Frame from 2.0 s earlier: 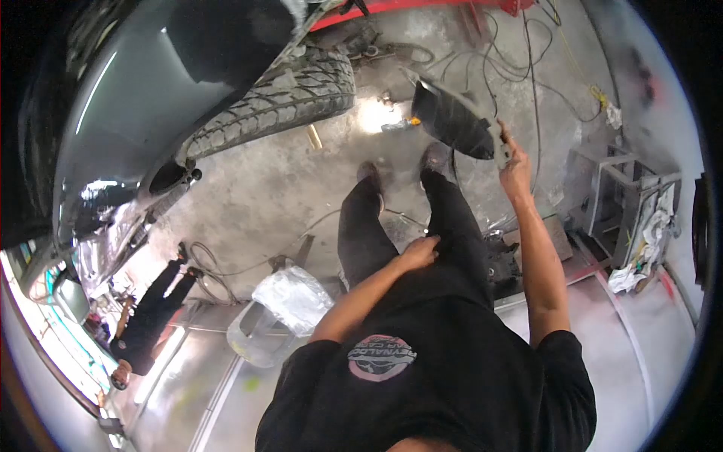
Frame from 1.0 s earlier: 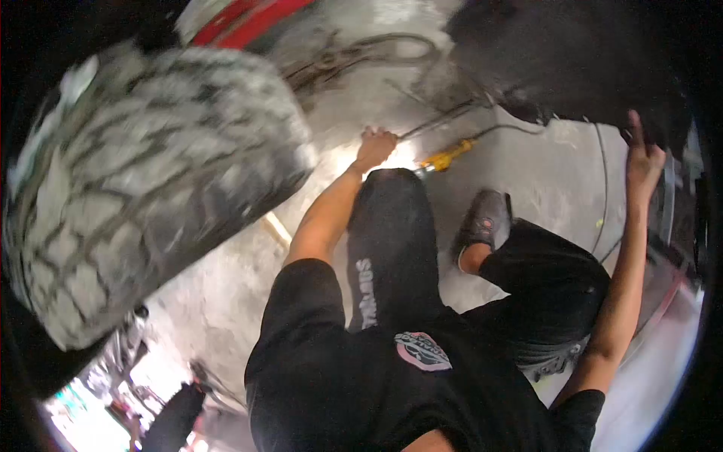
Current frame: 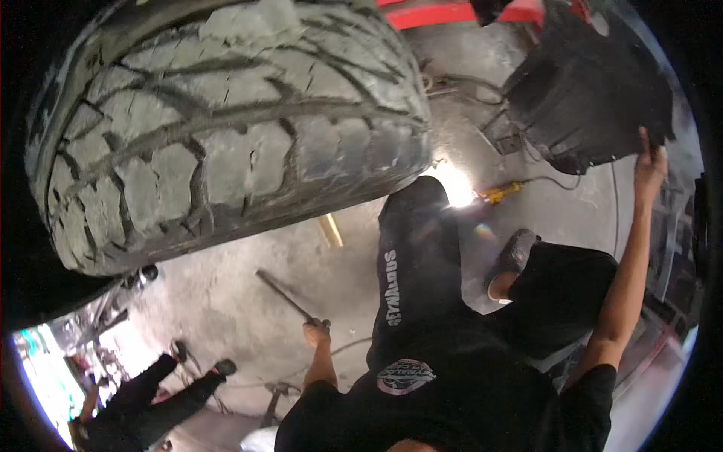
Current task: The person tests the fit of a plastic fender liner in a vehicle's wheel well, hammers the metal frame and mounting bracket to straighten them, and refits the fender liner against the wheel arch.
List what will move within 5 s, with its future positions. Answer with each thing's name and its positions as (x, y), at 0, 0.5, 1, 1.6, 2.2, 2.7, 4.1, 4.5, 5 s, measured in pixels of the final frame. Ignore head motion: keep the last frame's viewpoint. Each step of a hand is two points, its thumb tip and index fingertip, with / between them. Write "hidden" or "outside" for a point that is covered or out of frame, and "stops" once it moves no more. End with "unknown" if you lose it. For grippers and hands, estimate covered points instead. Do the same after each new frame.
plastic fender liner: (587, 96) (593, 104) (600, 135) (501, 113) (460, 104) (430, 98) hidden hidden hidden
caged work light with yellow handle: (468, 197) (468, 197) (468, 197) (468, 197) (468, 197) (486, 200) hidden hidden hidden
long dark metal bar: (290, 299) (272, 283) (272, 283) (272, 283) hidden hidden hidden hidden hidden
hammer with wooden handle: (330, 229) (335, 219) (428, 169) (429, 193) hidden hidden hidden hidden hidden
left hand: (318, 318)/(316, 324) (348, 233)/(328, 223) (429, 185)/(421, 174) (578, 224)/(574, 204) (500, 170)/(496, 155) (513, 189)/(508, 176) outside outside outside
right hand: (645, 139)/(646, 127) (644, 156)/(644, 167) (656, 204)/(666, 179) (571, 201)/(582, 128) (588, 141)/(589, 123) (493, 198)/(488, 193) unknown

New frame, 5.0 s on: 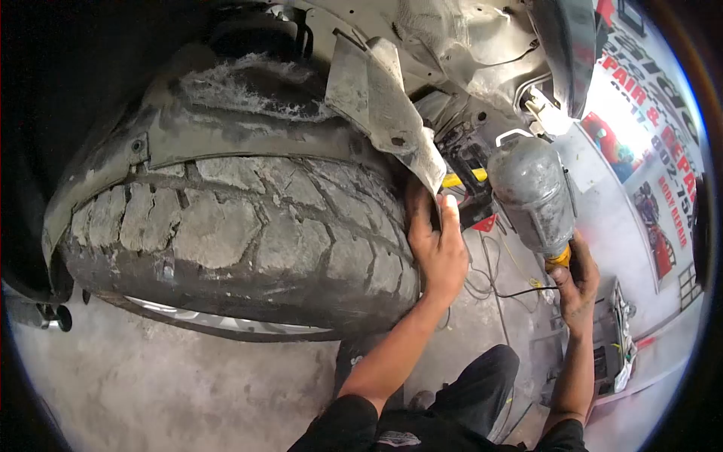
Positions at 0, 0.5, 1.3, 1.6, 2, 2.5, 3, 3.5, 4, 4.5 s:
plastic fender liner: (382, 107) (401, 111) (394, 107) (399, 100) (431, 115) (428, 120) (429, 104) (461, 174) (467, 192) (494, 174)
caged work light with yellow handle: (534, 201) (533, 192) (540, 210) (546, 223) (555, 238) (551, 244) (563, 254) (556, 275) (534, 273) (522, 275)
left hand: (448, 199)/(437, 178) (448, 203)/(436, 181) (449, 197)/(436, 174) (455, 194)/(445, 175) (474, 194)/(457, 166) (465, 192)/(452, 172) (480, 186)/(463, 171) (475, 202)/(436, 164) (484, 202)/(445, 167) (527, 180)/(468, 142)
right hand: (554, 267)/(566, 226) (553, 264)/(562, 225) (556, 283)/(564, 238) (556, 296)/(567, 246) (561, 300)/(570, 260) (558, 306)/(572, 267) (556, 303)/(564, 281) (519, 309)/(523, 291) (500, 303)/(495, 288) (492, 301)/(482, 289)

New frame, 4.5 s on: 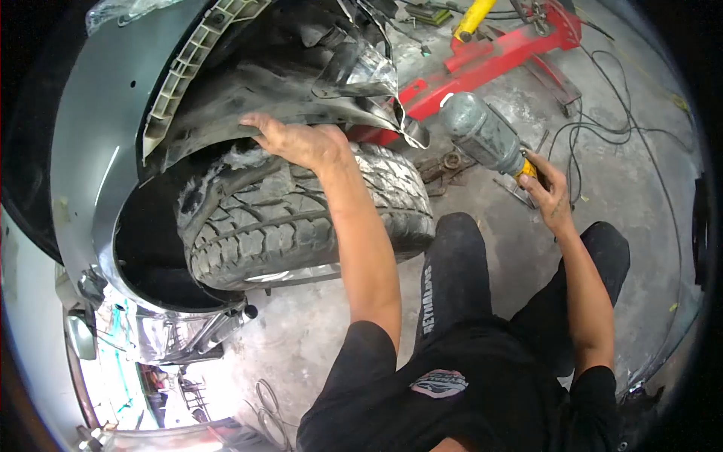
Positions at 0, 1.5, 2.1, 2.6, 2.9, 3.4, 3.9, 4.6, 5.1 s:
plastic fender liner: (282, 96) (275, 87) (251, 103) (251, 108) (242, 115) (243, 120) (236, 115) (242, 110) (224, 95)
caged work light with yellow handle: (488, 138) (486, 136) (486, 140) (487, 148) (488, 148) (489, 145) (489, 146) (486, 151) (369, 144)
left hand: (242, 116)/(245, 111) (222, 117)/(234, 110) (239, 109)/(223, 102) (256, 112)/(237, 108) (259, 117)/(246, 111) (266, 119)/(255, 112) (245, 113)/(238, 102) (229, 103)/(222, 96) (257, 93)/(241, 84)
right hand: (523, 179)/(523, 157) (526, 177)/(524, 153) (523, 180)/(521, 153) (525, 191)/(526, 160) (523, 192)/(527, 161) (524, 188)/(526, 160) (521, 188)/(525, 158) (521, 189)/(525, 161) (427, 243)/(443, 161)

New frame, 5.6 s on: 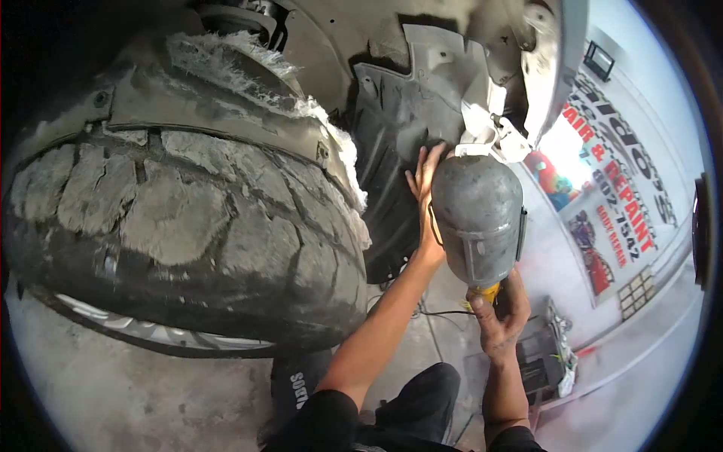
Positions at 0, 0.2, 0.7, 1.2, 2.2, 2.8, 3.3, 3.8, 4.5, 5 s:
plastic fender liner: (412, 130) (418, 118) (403, 123) (407, 118) (431, 119) (428, 114) (418, 119) (403, 130) (426, 112) (426, 111)
caged work light with yellow handle: (478, 224) (478, 227) (460, 243) (458, 243) (461, 251) (462, 260) (456, 264) (451, 266) (466, 271) (468, 268)
left hand: (478, 192)/(457, 153) (478, 193)/(459, 155) (461, 192)/(439, 155) (470, 191)/(449, 157) (478, 191)/(467, 147) (474, 196)/(468, 157) (463, 213)/(462, 194) (457, 237)/(462, 234) (470, 184)/(464, 172) (479, 186)/(463, 152)
right hand: (474, 296)/(491, 266) (468, 293)/(480, 273) (452, 302)/(482, 260) (454, 302)/(483, 260) (457, 308)/(481, 272) (458, 316)/(482, 280) (454, 318)/(482, 279) (452, 321)/(479, 281) (462, 326)/(489, 287) (461, 322)/(482, 289)

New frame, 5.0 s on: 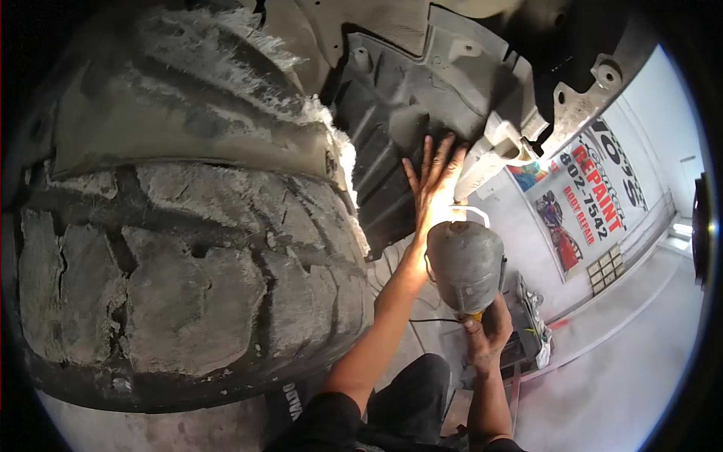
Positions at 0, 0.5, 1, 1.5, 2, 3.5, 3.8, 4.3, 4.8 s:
plastic fender liner: (424, 107) (405, 118) (417, 117) (425, 109) (422, 112) (466, 194) (460, 200) (455, 192) (454, 193)
caged work light with yellow handle: (465, 268) (464, 233) (460, 242) (469, 245) (473, 249) (443, 276) (433, 269) (417, 275) (413, 272)
left hand: (476, 188)/(461, 152) (473, 195)/(458, 160) (480, 195)/(462, 156) (477, 190)/(460, 152) (480, 191)/(462, 150) (478, 199)/(474, 156) (475, 203)/(477, 159) (470, 202)/(472, 158) (473, 198)/(474, 169)
right hand: (463, 321)/(479, 286) (460, 302)/(479, 269) (458, 308)/(476, 279) (465, 309)/(486, 276) (469, 311)/(488, 279) (452, 312)/(451, 294) (438, 302)/(440, 285) (421, 307)/(424, 290) (417, 304)/(423, 287)

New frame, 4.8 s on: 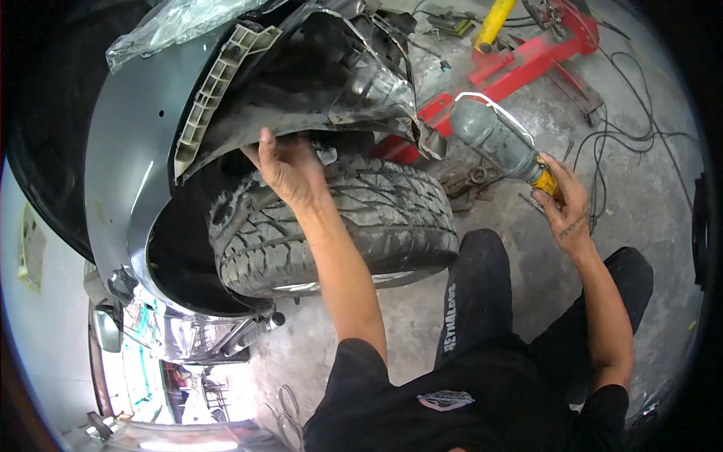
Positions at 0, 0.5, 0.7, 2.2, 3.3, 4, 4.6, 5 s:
plastic fender liner: (299, 102) (326, 94) (332, 95) (342, 98) (327, 103) (344, 171) (449, 190) (527, 174)
caged work light with yellow handle: (499, 140) (505, 141) (501, 139) (503, 142) (509, 150) (533, 221) (600, 165) (624, 132)
left hand: (264, 132)/(243, 117) (260, 133)/(258, 116) (264, 134)/(254, 113) (263, 132)/(268, 114) (260, 136)/(260, 120) (353, 174)/(332, 156) (466, 226)/(463, 201) (524, 192)/(526, 187)
right hand: (537, 192)/(544, 156) (538, 183)/(544, 152) (537, 183)/(542, 151) (534, 182)/(541, 150) (537, 184)/(543, 159) (548, 235)/(552, 219) (605, 185)/(615, 176) (637, 159)/(643, 145)

